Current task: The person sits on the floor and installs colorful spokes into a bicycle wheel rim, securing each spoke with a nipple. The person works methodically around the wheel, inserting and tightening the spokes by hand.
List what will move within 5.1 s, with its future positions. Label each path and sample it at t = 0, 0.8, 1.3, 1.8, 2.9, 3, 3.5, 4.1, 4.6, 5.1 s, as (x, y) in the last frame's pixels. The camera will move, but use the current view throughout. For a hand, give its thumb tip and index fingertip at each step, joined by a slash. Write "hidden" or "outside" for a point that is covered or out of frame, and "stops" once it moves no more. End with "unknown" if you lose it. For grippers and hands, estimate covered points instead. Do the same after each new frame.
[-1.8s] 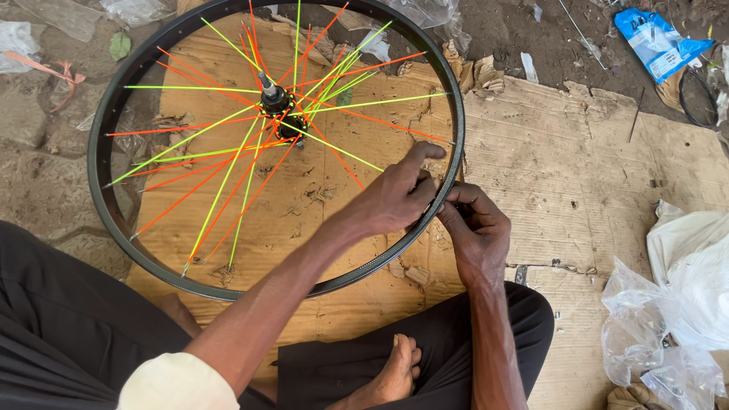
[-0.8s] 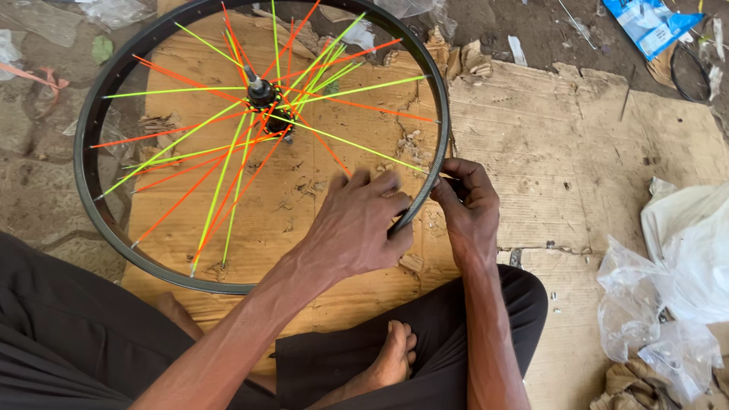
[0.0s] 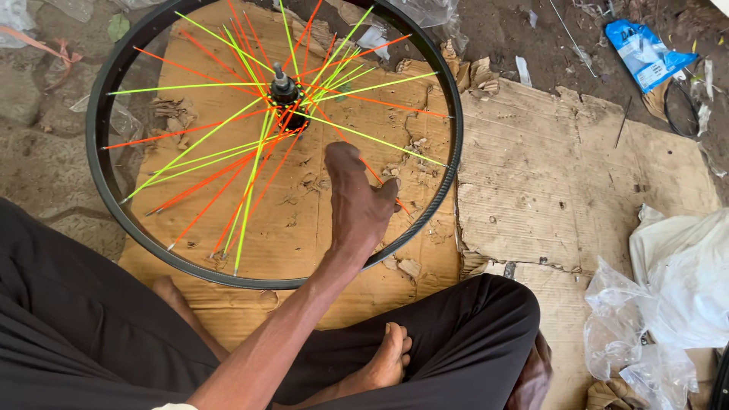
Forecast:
bicycle wheel with colorful spokes: (276, 123) (275, 120) (278, 123) (277, 122) (271, 123) (272, 121) (279, 127) (281, 130) (285, 138) (296, 131)
small silver spoke nipple: hidden (597, 325) (435, 221) hidden (416, 213) (416, 210) hidden hidden hidden hidden
left hand: (395, 176)/(361, 152) (401, 189)/(389, 187) (398, 189)/(392, 185) (398, 186)/(389, 183) (402, 184)/(379, 157) (405, 195)/(403, 177) (418, 200)/(431, 168) (416, 198)/(427, 173) (303, 165)/(270, 118) (263, 127)/(268, 103)
right hand: (517, 330)/(533, 318) (598, 328)/(601, 312) (442, 228)/(443, 221) (425, 228)/(432, 223) (418, 222)/(422, 214) (419, 222)/(423, 213) (419, 223)/(423, 215) (420, 223)/(423, 218) (446, 207)/(429, 228) (388, 252)/(381, 278)

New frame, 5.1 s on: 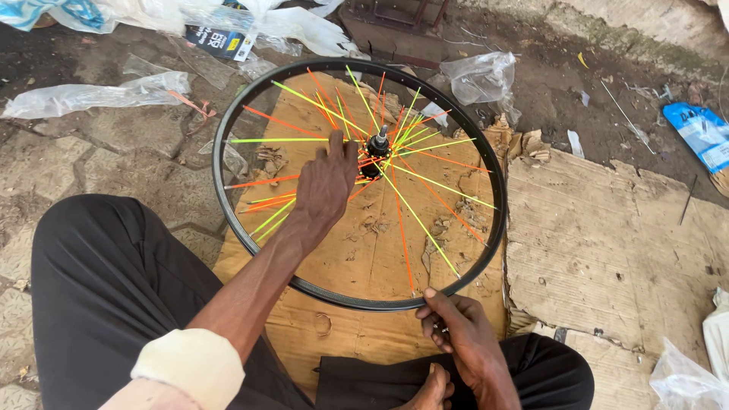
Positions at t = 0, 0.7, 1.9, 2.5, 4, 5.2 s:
bicycle wheel with colorful spokes: (362, 179) (353, 182) stops
left hand: (336, 174)/(343, 156) (382, 205)/(370, 206) (456, 265)/(462, 251) (459, 259)/(461, 242) (456, 261)/(457, 249) (463, 255)/(472, 232)
right hand: (432, 292)/(424, 317) (477, 263)/(468, 275) (505, 260)/(509, 254) (484, 277)/(486, 270) (473, 280)/(481, 279) (469, 271)/(474, 266)

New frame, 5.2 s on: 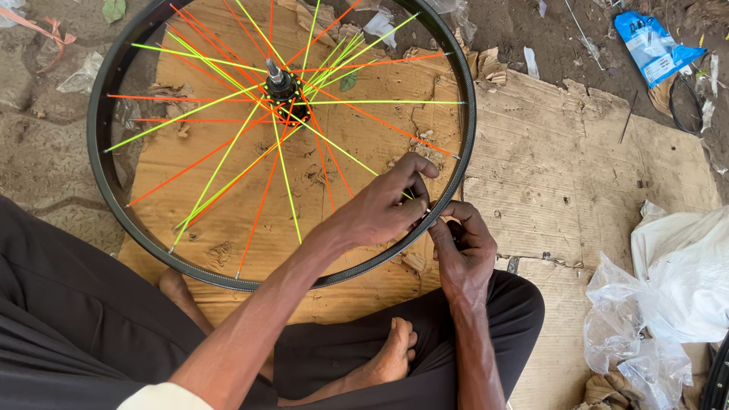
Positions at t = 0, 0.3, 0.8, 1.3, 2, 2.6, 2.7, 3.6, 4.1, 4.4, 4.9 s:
left hand: (426, 204)/(436, 176) (425, 208)/(439, 162) (431, 198)/(448, 166) (447, 181)/(442, 158) (412, 220)/(413, 214) (399, 229)/(413, 207) (405, 222)/(413, 205) (406, 226)/(410, 210) (398, 224)/(414, 201) (423, 211)/(434, 189) (434, 205)/(443, 170)
right hand: (431, 220)/(436, 213) (431, 218)/(437, 214) (436, 219)/(443, 213) (453, 216)/(456, 202) (453, 222)/(450, 220) (457, 194)/(456, 191) (457, 196)/(456, 193) (431, 230)/(438, 224) (429, 226)/(433, 217) stops

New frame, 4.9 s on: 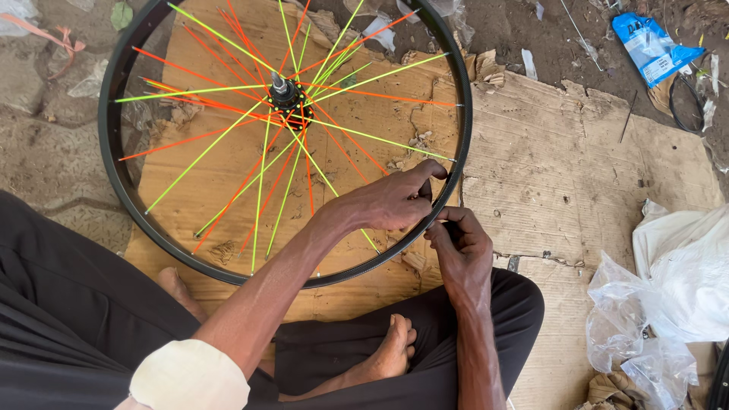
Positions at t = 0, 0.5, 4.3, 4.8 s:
bicycle wheel with colorful spokes: (286, 118) (289, 117) outside outside
left hand: (434, 206)/(443, 172) (429, 198)/(442, 172) outside (364, 110)/(377, 67)
right hand: (431, 223)/(432, 217) (433, 226)/(440, 212) (369, 106)/(372, 66) (382, 110)/(382, 93)

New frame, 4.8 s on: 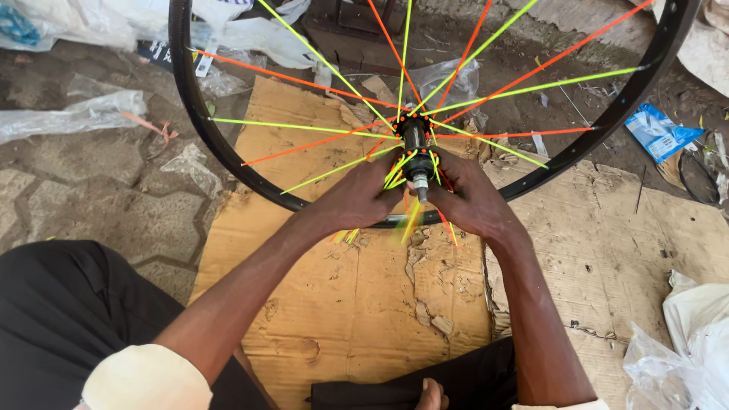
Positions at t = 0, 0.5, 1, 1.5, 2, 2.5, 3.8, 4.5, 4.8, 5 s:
bicycle wheel with colorful spokes: (421, 97) (421, 144) (366, 212) (360, 202) (363, 205) (361, 208) (357, 209) (358, 203) stops
left hand: (401, 192)/(411, 161) (403, 85)/(423, 55) (360, 121)/(375, 106) (346, 141)/(361, 117) (379, 197)/(361, 190) (366, 200)/(366, 205) (394, 209)/(400, 222) (437, 232)/(409, 230) (436, 246)/(433, 229) (443, 261)/(455, 247)
right hand: (416, 191)/(415, 179) (436, 139)/(438, 154) (382, 178)/(385, 189) (361, 228)/(367, 227) (397, 251)/(398, 245) (393, 263)/(399, 246) (466, 237)/(464, 223) (503, 260)/(477, 264) (507, 257)/(483, 261) (509, 256)/(486, 262)

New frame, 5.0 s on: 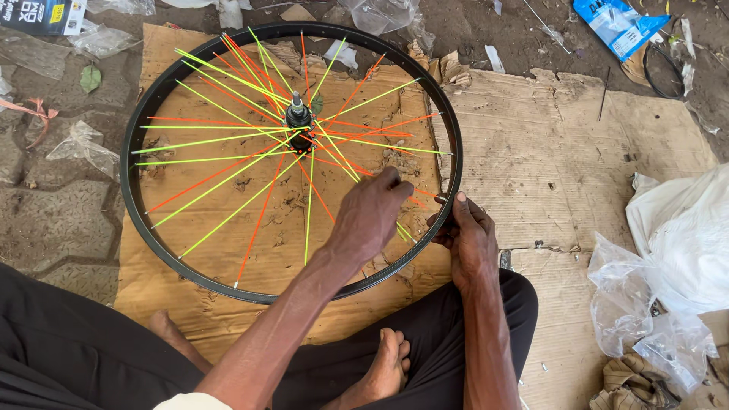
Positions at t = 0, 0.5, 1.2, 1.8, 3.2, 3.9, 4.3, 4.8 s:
bicycle wheel with colorful spokes: (292, 156) (294, 156) (294, 157) (290, 154) (285, 156) (278, 159) stops
left hand: (393, 210)/(404, 194) (416, 224)/(423, 216) (428, 216)/(431, 212) (423, 203)/(429, 197) (429, 213)/(428, 202) (428, 213)/(425, 203) (417, 210)/(422, 201) (418, 205)/(422, 199)
right hand: (462, 194)/(440, 203) (460, 190)/(438, 196) (529, 336)/(536, 327) (509, 366)/(510, 357) outside (521, 382)/(555, 360) (502, 342)/(536, 314) (508, 346)/(533, 326)

